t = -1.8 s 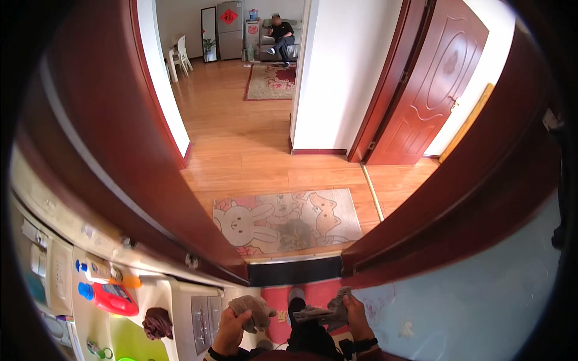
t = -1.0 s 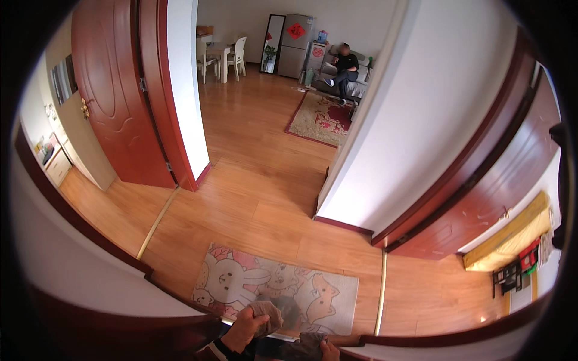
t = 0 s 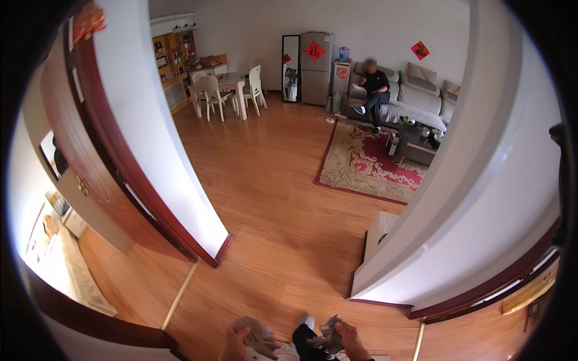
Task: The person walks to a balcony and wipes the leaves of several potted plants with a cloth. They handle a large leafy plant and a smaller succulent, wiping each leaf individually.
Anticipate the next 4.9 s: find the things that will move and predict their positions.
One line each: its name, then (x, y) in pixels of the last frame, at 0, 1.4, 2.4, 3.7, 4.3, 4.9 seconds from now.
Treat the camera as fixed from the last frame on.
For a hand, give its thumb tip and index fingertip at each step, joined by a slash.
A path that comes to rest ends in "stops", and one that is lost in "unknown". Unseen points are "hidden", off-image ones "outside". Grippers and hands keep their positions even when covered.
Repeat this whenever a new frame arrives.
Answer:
pinkish beige towel cloth: (256, 336) (327, 168) (410, 140) (481, 166) (508, 180) (517, 180)
thin gray rag: (328, 336) (362, 197) (417, 184) (489, 196) (505, 217) (523, 212)
left hand: (253, 330)/(258, 323) (331, 172)/(333, 172) (409, 138)/(412, 139) (482, 167)/(484, 167) (507, 178)/(508, 180) (517, 179)/(518, 180)
right hand: (335, 322)/(330, 320) (375, 196)/(372, 196) (422, 183)/(418, 184) (494, 200)/(491, 200) (510, 221)/(508, 220) (527, 214)/(525, 216)

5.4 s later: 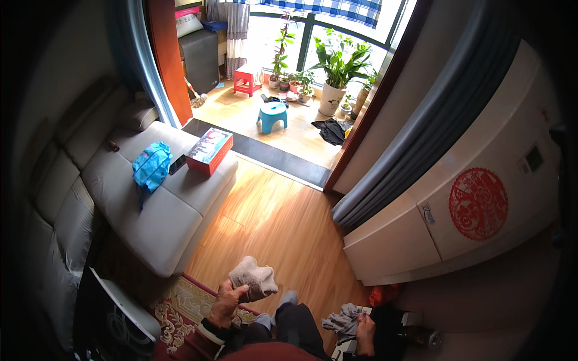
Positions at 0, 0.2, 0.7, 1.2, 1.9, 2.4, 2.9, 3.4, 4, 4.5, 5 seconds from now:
pinkish beige towel cloth: (252, 279) (253, 247) (257, 173) (267, 109) (265, 98) (286, 76) (294, 74) (296, 74) (298, 66) (308, 70) (313, 72)
thin gray rag: (343, 322) (340, 302) (327, 219) (325, 195) (306, 166) (310, 152) (312, 163) (323, 160) (327, 157) stops
left hand: (248, 286)/(251, 275) (248, 250)/(251, 242) (250, 171)/(251, 166) (261, 108)/(263, 105) (255, 91)/(255, 91) (277, 71)/(275, 72) (288, 68)/(289, 69) (290, 69)/(291, 69) (295, 62)/(296, 64) (307, 59)/(309, 63) (317, 65)/(315, 70)
right hand: (359, 314)/(359, 315) (356, 284)/(356, 284) (342, 182)/(341, 184) (334, 138)/(332, 141) (319, 117)/(319, 122) (323, 110)/(322, 114) (330, 119)/(328, 123) (340, 121)/(339, 123) (322, 122)/(326, 128) (305, 76)/(301, 78) (312, 77)/(311, 77)

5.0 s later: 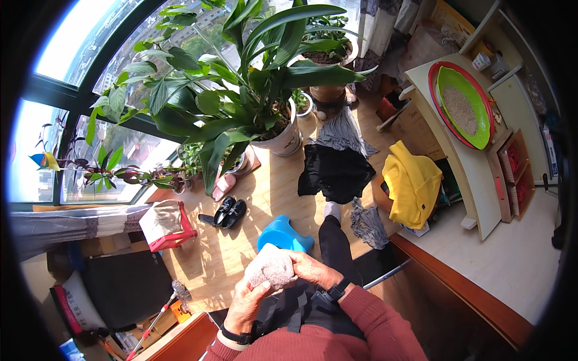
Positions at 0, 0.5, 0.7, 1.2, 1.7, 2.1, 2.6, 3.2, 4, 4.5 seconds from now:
pinkish beige towel cloth: (270, 268) (317, 198) (338, 178) (339, 177) (328, 160) (322, 131) (251, 106) (302, 112) (318, 120) (328, 125)
left hand: (269, 283)/(267, 263) (315, 237)/(320, 220) (331, 231)/(335, 219) (307, 216)/(305, 192) (266, 173)/(254, 146) (208, 112)/(208, 105) (177, 132)/(179, 130) (257, 59)/(272, 62) (232, 17)/(254, 19) (249, 55)/(255, 52)
right hand: (279, 267)/(269, 256) (334, 187)/(328, 180) (340, 165)/(328, 160) (356, 154)/(330, 159) (350, 141)/(324, 146) (347, 111)/(318, 116) (272, 87)/(254, 98) (324, 94)/(310, 102) unknown

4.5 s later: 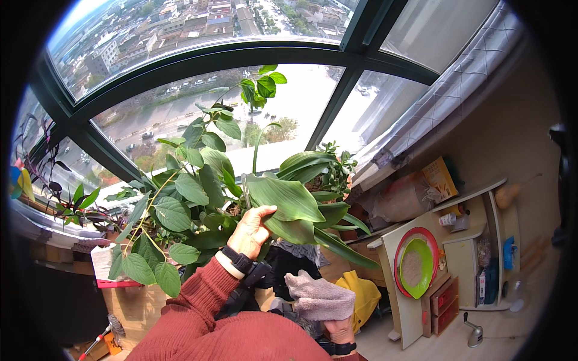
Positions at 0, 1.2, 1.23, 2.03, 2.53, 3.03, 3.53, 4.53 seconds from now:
pinkish beige towel cloth: (320, 296) (268, 246) (268, 246) (267, 221) (279, 282) (260, 217) (266, 268) (254, 265)
left hand: (274, 207)/(278, 202) (265, 271)/(267, 250) (265, 271)/(267, 250) (262, 270)/(268, 260) (260, 265)/(266, 259) (261, 275)/(265, 263) (255, 279)/(260, 261) (261, 279)/(257, 259)
right hand: (344, 292)/(323, 282) (271, 264)/(264, 241) (269, 264)/(261, 241) (267, 229)/(258, 216) (280, 304)/(272, 286) (255, 227)/(250, 214) (272, 295)/(258, 283) (255, 276)/(250, 258)

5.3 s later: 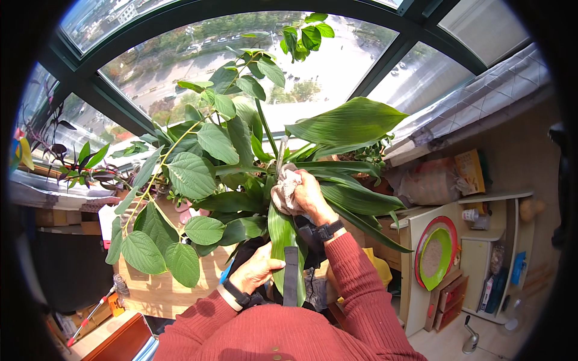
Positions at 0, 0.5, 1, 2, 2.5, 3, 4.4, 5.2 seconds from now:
pinkish beige towel cloth: (287, 190) (290, 270) (286, 240) (327, 285) (333, 280) (286, 245) (283, 208) (317, 281)
left hand: (285, 263)/(292, 242) (274, 248)/(285, 235) (272, 235)/(283, 230) (338, 198)/(341, 198) (294, 243)/(298, 238) (281, 242)/(289, 233) (277, 265)/(278, 238) (286, 230)/(285, 219)
right hand: (288, 184)/(289, 174) (285, 285)/(284, 271) (286, 251)/(282, 238) (329, 286)/(330, 274) (337, 284)/(341, 271) (279, 268)/(275, 246) (285, 213)/(284, 201) (318, 280)/(310, 270)

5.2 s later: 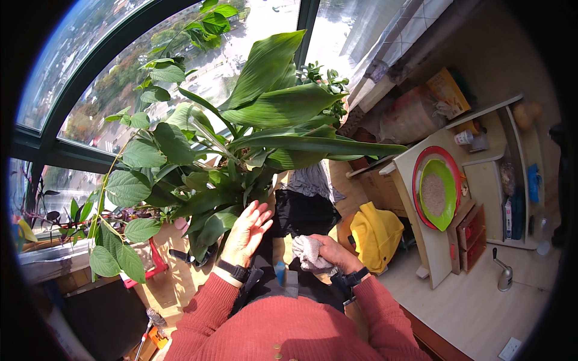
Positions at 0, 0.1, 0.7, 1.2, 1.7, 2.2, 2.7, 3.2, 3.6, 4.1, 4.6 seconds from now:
pinkish beige towel cloth: (312, 254) (311, 258) (340, 281) (280, 239) (267, 202) (260, 216) (264, 254) (353, 227) (376, 228) (383, 217) (378, 207)
left hand: (256, 211)/(258, 200) (279, 211)/(275, 200) (298, 197)/(298, 191) (281, 230)/(287, 223) (271, 255)/(273, 240) (261, 259)/(262, 238) (259, 266)/(259, 242) (310, 239)/(311, 227) (348, 166)/(347, 161) (306, 154)/(310, 159) (290, 193)/(289, 188)
right hand: (313, 252)/(301, 244) (316, 257)/(304, 248) (354, 283)/(339, 265) (288, 244)/(279, 228) (272, 199)/(264, 192) (266, 218)/(255, 207) (275, 257)/(257, 249) (355, 227)/(348, 223) (382, 229)/(373, 222) (389, 217)/(380, 210) (381, 206)/(372, 199)

